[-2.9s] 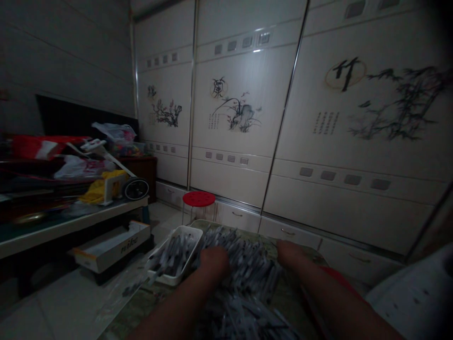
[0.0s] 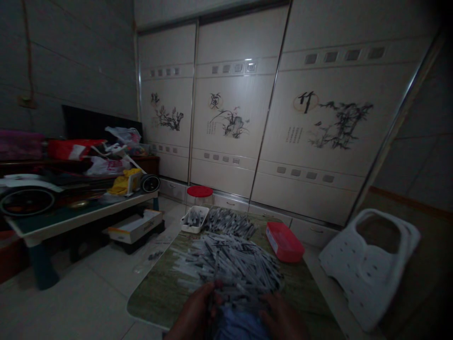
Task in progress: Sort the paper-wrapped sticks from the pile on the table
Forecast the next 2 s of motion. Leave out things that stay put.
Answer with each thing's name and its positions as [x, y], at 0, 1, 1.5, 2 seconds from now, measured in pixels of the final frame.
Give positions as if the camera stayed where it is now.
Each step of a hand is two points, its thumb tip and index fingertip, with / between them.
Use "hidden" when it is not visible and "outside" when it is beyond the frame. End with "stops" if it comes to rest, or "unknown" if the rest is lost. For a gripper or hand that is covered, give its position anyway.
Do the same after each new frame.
gray paper-wrapped stick: hidden [224, 289] [199, 264] [214, 277]
left hand: [214, 283]/[222, 285] [220, 270]/[223, 273] [199, 256]/[201, 255] [212, 261]/[217, 263]
right hand: [266, 313]/[262, 300] [229, 294]/[218, 313] unknown

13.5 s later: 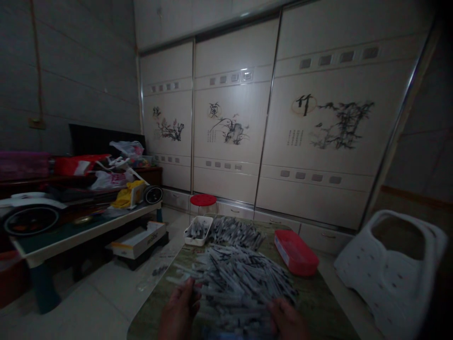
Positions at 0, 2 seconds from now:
left hand: [195, 279]/[195, 285] [222, 316]/[223, 308]
right hand: [270, 300]/[270, 318] [266, 269]/[263, 262]

